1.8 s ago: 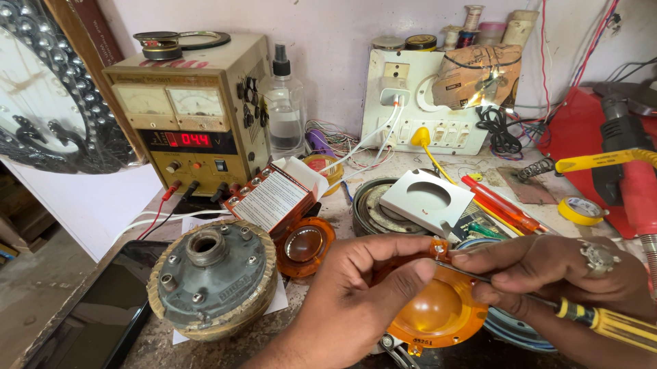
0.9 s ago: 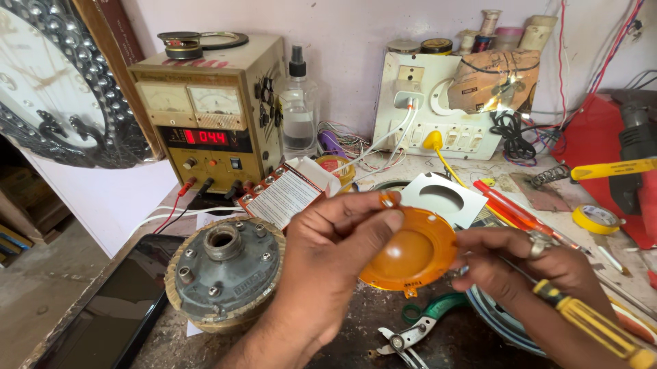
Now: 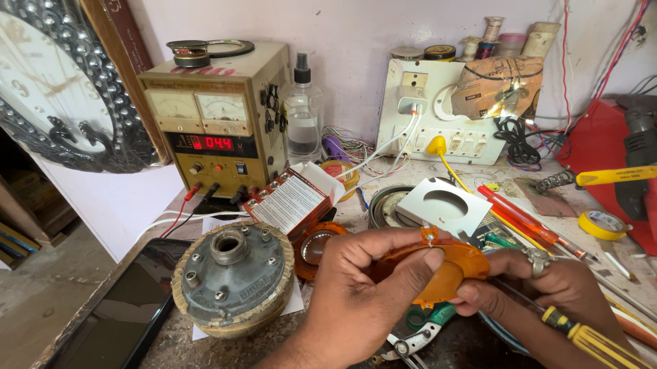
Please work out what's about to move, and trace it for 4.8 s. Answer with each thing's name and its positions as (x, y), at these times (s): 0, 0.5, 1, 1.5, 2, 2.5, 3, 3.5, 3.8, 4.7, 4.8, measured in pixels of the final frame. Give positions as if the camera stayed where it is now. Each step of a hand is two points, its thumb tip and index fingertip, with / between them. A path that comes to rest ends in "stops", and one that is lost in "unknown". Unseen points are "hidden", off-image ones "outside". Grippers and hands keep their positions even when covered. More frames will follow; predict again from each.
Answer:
orange speaker diaphragm: (436, 273) (451, 233) (426, 209) (444, 215) (445, 220) (448, 221) (444, 220) (444, 218) (434, 212) (449, 232) (449, 234)
yellow and black screwdriver: (554, 318) (591, 286) (622, 305) (589, 315) (580, 315) (580, 317) (592, 354) (602, 335) (510, 355) outside outside
left hand: (433, 260)/(448, 249) (453, 279)/(450, 234) (432, 252)/(437, 223) (442, 267)/(442, 234) (443, 266)/(445, 238) (443, 265)/(445, 237) (438, 255)/(441, 235) (439, 253)/(444, 230) (443, 257)/(446, 229) (464, 294)/(464, 266) (464, 295)/(465, 270)
right hand: (471, 300)/(466, 284) (509, 258)/(488, 238) (512, 280)/(506, 262) (489, 301)/(490, 291) (491, 310)/(494, 299) (493, 313)/(493, 302) (502, 304)/(474, 297) (489, 296)/(501, 278) (488, 284)/(488, 262) (483, 321)/(480, 286) (484, 324)/(480, 290)

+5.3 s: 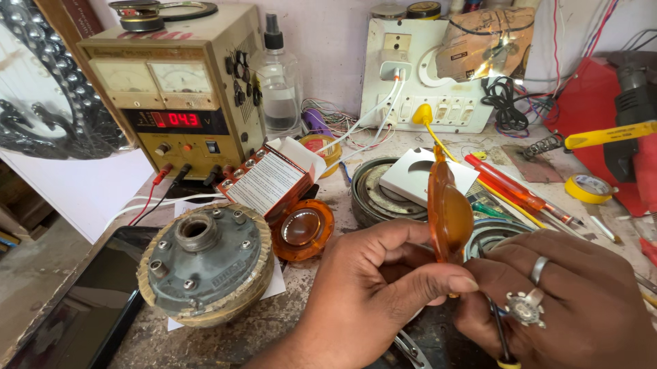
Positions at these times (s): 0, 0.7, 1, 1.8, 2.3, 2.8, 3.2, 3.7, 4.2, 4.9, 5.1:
orange speaker diaphragm: (449, 215) (433, 205) (433, 210) (443, 208) (433, 213) (423, 219) (433, 232) (429, 210) (419, 192) (348, 163) (352, 166)
yellow and black screwdriver: (507, 359) (531, 354) (526, 357) (527, 342) (516, 354) (525, 357) (509, 362) (622, 271) (554, 159) (568, 203) (568, 203)
left hand: (457, 276)/(462, 252) (440, 255)/(449, 237) (446, 263)/(450, 243) (457, 276)/(463, 250) (448, 260)/(450, 247) (434, 244)/(436, 249) (448, 259)/(448, 260) (434, 247)/(441, 233) (414, 230)/(423, 222) (382, 201)/(376, 175) (380, 196)/(380, 175)
right hand: (461, 288)/(472, 272) (465, 283)/(462, 247) (455, 285)/(462, 258) (465, 282)/(475, 259) (462, 285)/(463, 260) (461, 285)/(456, 250) (458, 292)/(458, 270) (523, 214)/(518, 212) (556, 210)/(558, 198) (467, 336)/(435, 251) (466, 325)/(416, 272)

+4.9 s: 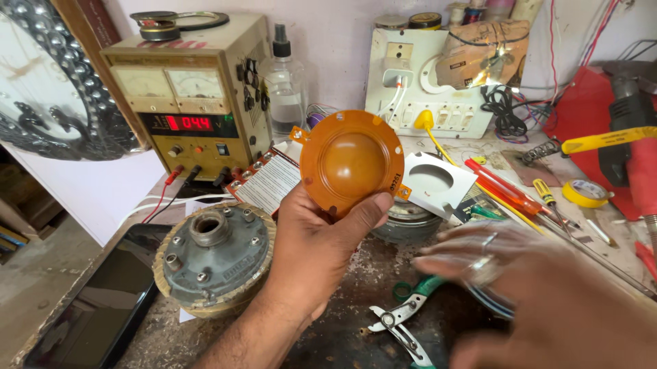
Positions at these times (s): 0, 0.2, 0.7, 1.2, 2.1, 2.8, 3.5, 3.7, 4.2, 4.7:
orange speaker diaphragm: (352, 164) (355, 167) (347, 167) (352, 171) (355, 178) (377, 196) (381, 200) (382, 200) (382, 201) (383, 190)
green-handled wire cutter: (399, 314) (399, 314) (399, 314) (396, 322) (449, 253) (467, 237) (465, 237) (465, 236) (464, 239) (466, 232)
left hand: (383, 199)/(378, 176) (381, 194)/(381, 176) (380, 194)/(379, 185) (385, 198)/(381, 184) (384, 216)/(385, 176) (408, 237)/(410, 196) (412, 242)/(409, 196) (413, 241)/(413, 199) (413, 239)/(413, 205) (396, 232)/(384, 173)
right hand: (462, 328)/(434, 248) (463, 320)/(415, 268) (459, 316)/(418, 282) (449, 324)/(401, 297) (481, 245)/(441, 224) (512, 316)/(459, 231) (489, 310)/(464, 216) (494, 312)/(468, 215) (488, 306)/(459, 247) (459, 280)/(445, 246)

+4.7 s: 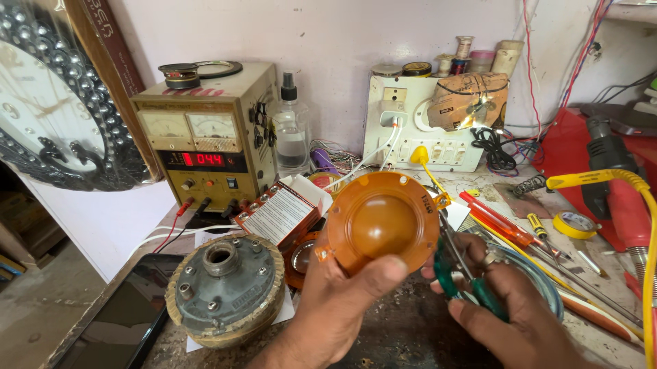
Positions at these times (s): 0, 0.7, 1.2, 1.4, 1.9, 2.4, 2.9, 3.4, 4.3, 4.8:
orange speaker diaphragm: (382, 223) (381, 248) (385, 248) (405, 235) (406, 224) (402, 228) (401, 228) (399, 229) (410, 229) (408, 247)
green-handled wire cutter: (460, 262) (450, 279) (452, 275) (466, 261) (462, 257) (458, 255) (461, 257) (459, 255) (483, 243) (490, 242)
left hand: (394, 263)/(382, 208) (413, 270)/(385, 189) (409, 270)/(384, 192) (428, 263)/(406, 179) (430, 248)/(402, 172) (424, 247)/(396, 176) (423, 248)/(393, 175) (423, 248)/(391, 176) (453, 260)/(424, 182) (387, 204)/(442, 207)
right hand: (458, 310)/(443, 276) (461, 322)/(438, 269) (466, 322)/(443, 263) (474, 306)/(468, 278) (473, 303)/(463, 275) (471, 305)/(456, 258) (467, 300)/(453, 258) (462, 296)/(452, 253) (488, 291)/(469, 208) (502, 287)/(489, 201)

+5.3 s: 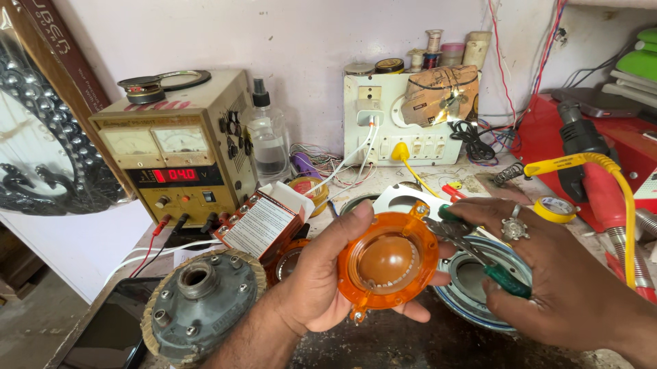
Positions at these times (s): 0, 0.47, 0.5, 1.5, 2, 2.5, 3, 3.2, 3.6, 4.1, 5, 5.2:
green-handled wire cutter: (470, 246) (470, 246) (471, 245) (467, 252) (466, 251) (465, 250) (460, 250) (459, 250) (457, 252) (461, 248) (462, 247) (462, 238)
left hand: (359, 203)/(430, 226) (360, 205)/(430, 231) (360, 205)/(430, 231) (368, 208)/(429, 242) (367, 207)/(429, 239) (373, 211)/(427, 240) (375, 214)/(423, 245) (376, 216)/(423, 247) (370, 215)/(418, 244) (368, 211)/(423, 241) (375, 219)/(428, 245) (374, 218)/(421, 236)
right hand: (490, 288)/(450, 228) (493, 288)/(460, 210) (493, 288)/(460, 210) (489, 293)/(451, 242) (485, 294)/(447, 239) (482, 292)/(453, 258) (469, 281)/(451, 227) (464, 282)/(447, 228) (452, 282)/(451, 232) (472, 279)/(453, 213) (478, 287)/(453, 216) (479, 279)/(461, 208)

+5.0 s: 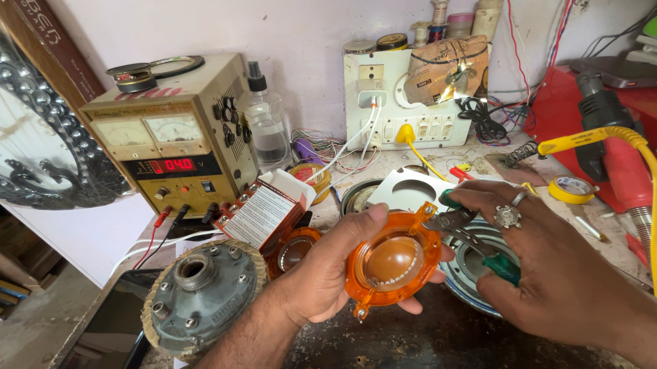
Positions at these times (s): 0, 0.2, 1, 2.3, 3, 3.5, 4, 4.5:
orange speaker diaphragm: (393, 259) (392, 254) (414, 210) (395, 258) (397, 255) (400, 254) (404, 256) (406, 256)
green-handled wire cutter: (469, 233) (470, 223) (486, 211) (475, 235) stops
left hand: (375, 206)/(433, 231) (374, 204)/(426, 222) (395, 220)/(422, 198) (387, 205)/(429, 227) (384, 201)/(431, 222) (384, 201)/(431, 219) (385, 202)/(435, 219) (384, 202)/(437, 218)
right hand: (487, 273)/(460, 199) (488, 265)/(469, 191) (498, 254)/(465, 190) (474, 275)/(448, 245) (467, 265)/(467, 207) (463, 259)/(467, 201) (464, 256)/(473, 201) (467, 253)/(476, 204)

